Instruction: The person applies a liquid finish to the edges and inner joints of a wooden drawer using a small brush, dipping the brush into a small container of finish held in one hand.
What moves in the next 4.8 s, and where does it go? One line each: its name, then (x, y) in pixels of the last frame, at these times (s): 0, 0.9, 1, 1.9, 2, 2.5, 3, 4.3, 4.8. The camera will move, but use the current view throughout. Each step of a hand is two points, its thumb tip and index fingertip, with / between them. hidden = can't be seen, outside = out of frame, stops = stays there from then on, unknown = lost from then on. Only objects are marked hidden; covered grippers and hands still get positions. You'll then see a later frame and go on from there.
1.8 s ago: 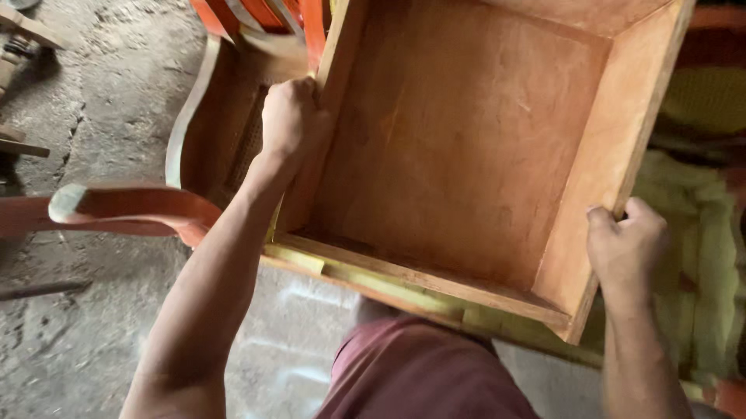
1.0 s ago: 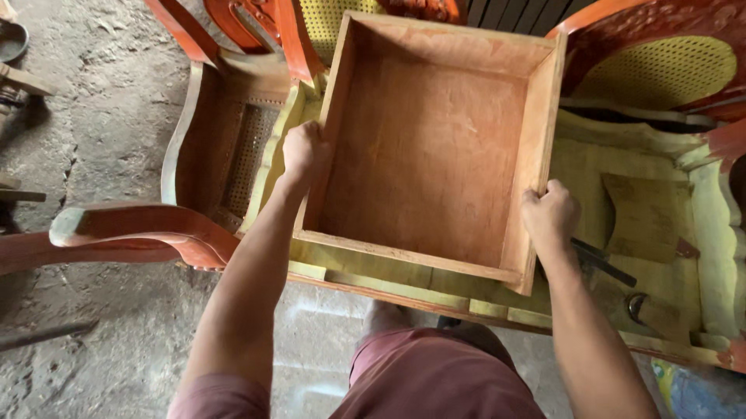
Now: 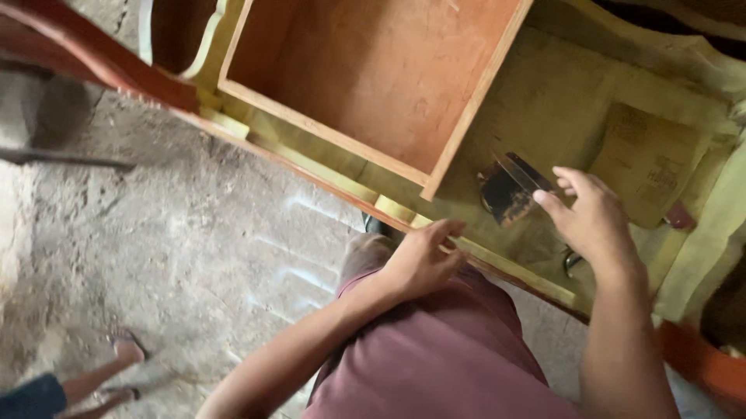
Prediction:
narrow black-handled applicator blade: (530, 175) (607, 210) (634, 221) outside (731, 287) (647, 248) (381, 226) (306, 215) (378, 205)
flat black scraper: (508, 196) (517, 204) (525, 216) (648, 226) stops
small glass jar of brown finish: (512, 192) (512, 192) (512, 192) (512, 192) (512, 192) (477, 219) (364, 193) (369, 185) (390, 183)
left hand: (463, 253)/(460, 225) (490, 208)/(486, 212) (492, 211)/(482, 216) (553, 232)/(566, 196) (530, 236)/(512, 176) (503, 248)/(466, 196) (374, 215)/(322, 175) (372, 212)/(334, 167) (396, 209)/(358, 164)
right hand: (537, 195)/(559, 167) (608, 229)/(608, 222) (619, 242)/(614, 237) (722, 311)/(734, 299) (688, 307)/(705, 292) (637, 271)/(647, 257) (483, 212)/(467, 199) (380, 201)/(364, 191) (449, 191)/(442, 176)

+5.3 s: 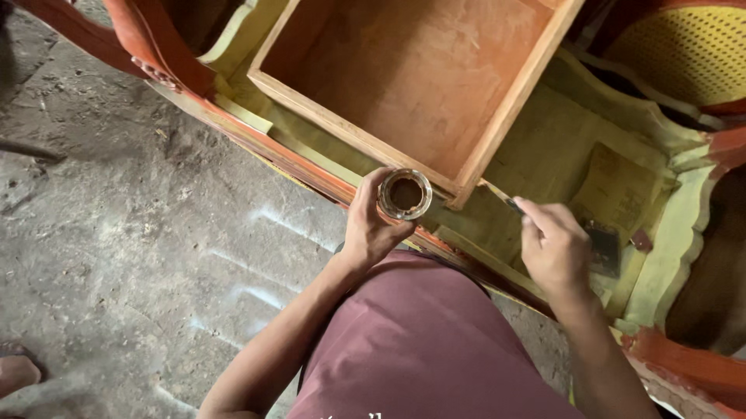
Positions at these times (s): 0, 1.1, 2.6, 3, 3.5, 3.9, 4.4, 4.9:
narrow black-handled applicator blade: (504, 197) (502, 180) (501, 173) (504, 177) (511, 176) (515, 165) (539, 129) (528, 148)
right hand: (527, 216)/(522, 199) (517, 192)/(509, 184) (515, 188)/(506, 176) (514, 193)/(509, 181) (521, 197)/(520, 182) (528, 172)/(518, 164) (558, 150)/(548, 132) (548, 166)/(539, 155)

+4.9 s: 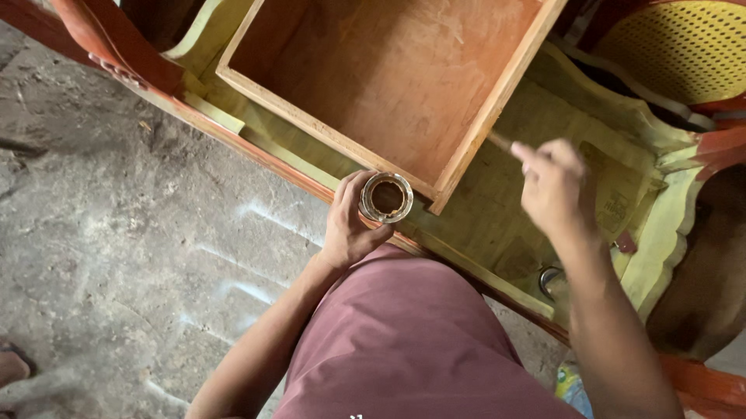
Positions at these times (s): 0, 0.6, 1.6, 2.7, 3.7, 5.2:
narrow black-handled applicator blade: (506, 144) (491, 163) (508, 144) (525, 107) (505, 146) (526, 107)
small glass jar of brown finish: (386, 198) (386, 201) (388, 202) (423, 114) (418, 107) (419, 104)
left hand: (387, 224)/(375, 174) (386, 225)/(372, 174) (392, 226)/(377, 179) (426, 147)/(405, 92) (422, 127)/(405, 77) (423, 137)/(407, 85)
right hand: (527, 162)/(517, 151) (510, 181)/(497, 169) (518, 171)/(518, 183) (544, 122)/(531, 110) (514, 148)/(511, 136) (536, 131)/(535, 105)

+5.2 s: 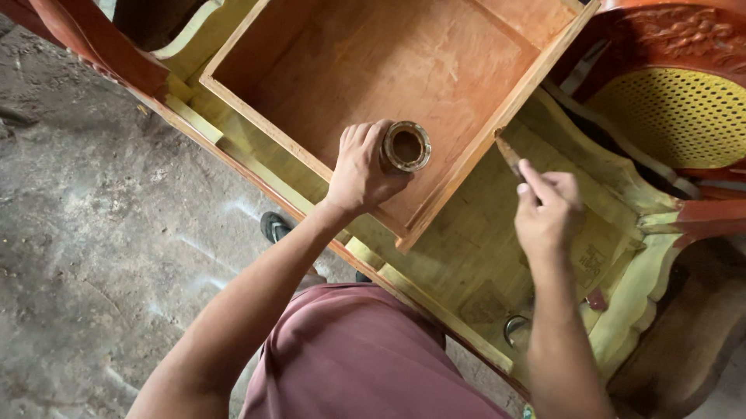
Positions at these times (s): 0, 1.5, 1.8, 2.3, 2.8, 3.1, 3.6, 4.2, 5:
narrow black-handled applicator blade: (513, 161) (547, 103) (537, 125) (553, 95) (557, 92) (503, 145) (511, 140) (484, 202) (484, 214)
right hand: (520, 185)/(522, 161) (550, 127)/(551, 108) (542, 146)/(543, 128) (573, 106)/(563, 101) (575, 108)/(566, 104) (529, 157)/(519, 148) (521, 154)/(520, 146) (499, 215)/(493, 200) (495, 226)/(487, 213)

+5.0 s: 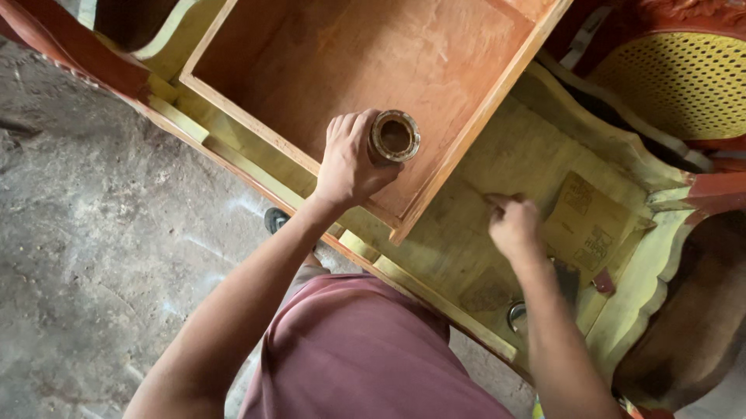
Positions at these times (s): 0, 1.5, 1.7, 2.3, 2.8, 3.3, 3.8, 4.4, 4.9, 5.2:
narrow black-handled applicator blade: (485, 197) (548, 62) (560, 86) (566, 35) (569, 23) (557, 40) (547, 61) outside outside (560, 43)
right hand: (497, 208)/(488, 195) (549, 89)/(557, 62) (570, 106)/(572, 79) (588, 50)/(577, 40) (595, 41)/(584, 39) (582, 61)/(571, 48) (579, 63)/(561, 57) (592, 15)/outside (620, 5)/outside (601, 45)/(577, 34)

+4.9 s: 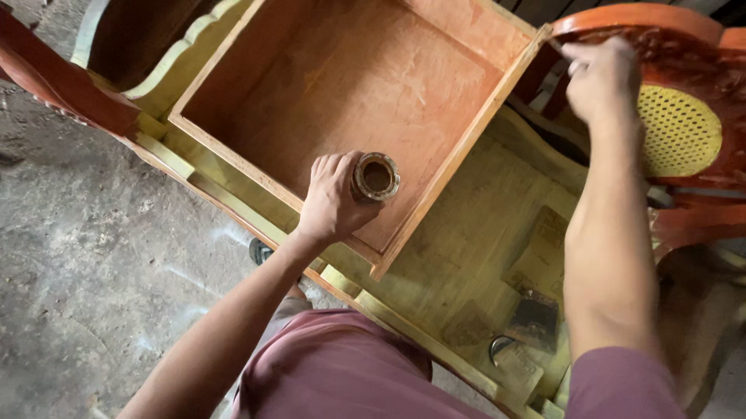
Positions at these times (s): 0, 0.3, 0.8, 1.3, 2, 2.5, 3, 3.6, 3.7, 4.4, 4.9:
narrow black-handled applicator blade: (557, 48) (527, 94) (503, 140) (436, 214) (411, 251) (73, 187) (59, 190) (147, 187) (154, 183) (177, 114) (181, 107)
small glass jar of brown finish: (375, 177) (374, 178) (371, 184) (362, 176) (158, 228) (120, 185) (116, 197) (144, 177) (154, 174) (132, 136) (137, 132)
left hand: (377, 203)/(364, 154) (375, 203)/(362, 154) (372, 208)/(360, 160) (364, 199)/(350, 152) (184, 253)/(137, 202) (136, 212)/(97, 157) (123, 227)/(93, 166) (156, 203)/(121, 149) (163, 202)/(134, 147) (141, 162)/(116, 111) (140, 156)/(127, 107)
right hand: (578, 65)/(567, 51) (562, 99)/(541, 87) (535, 137)/(517, 122) (463, 223)/(451, 209) (429, 281)/(426, 265) (93, 208)/(86, 186) (63, 205)/(68, 194) (162, 196)/(163, 184) (170, 193)/(169, 181) (187, 132)/(180, 112) (193, 127)/(185, 110)

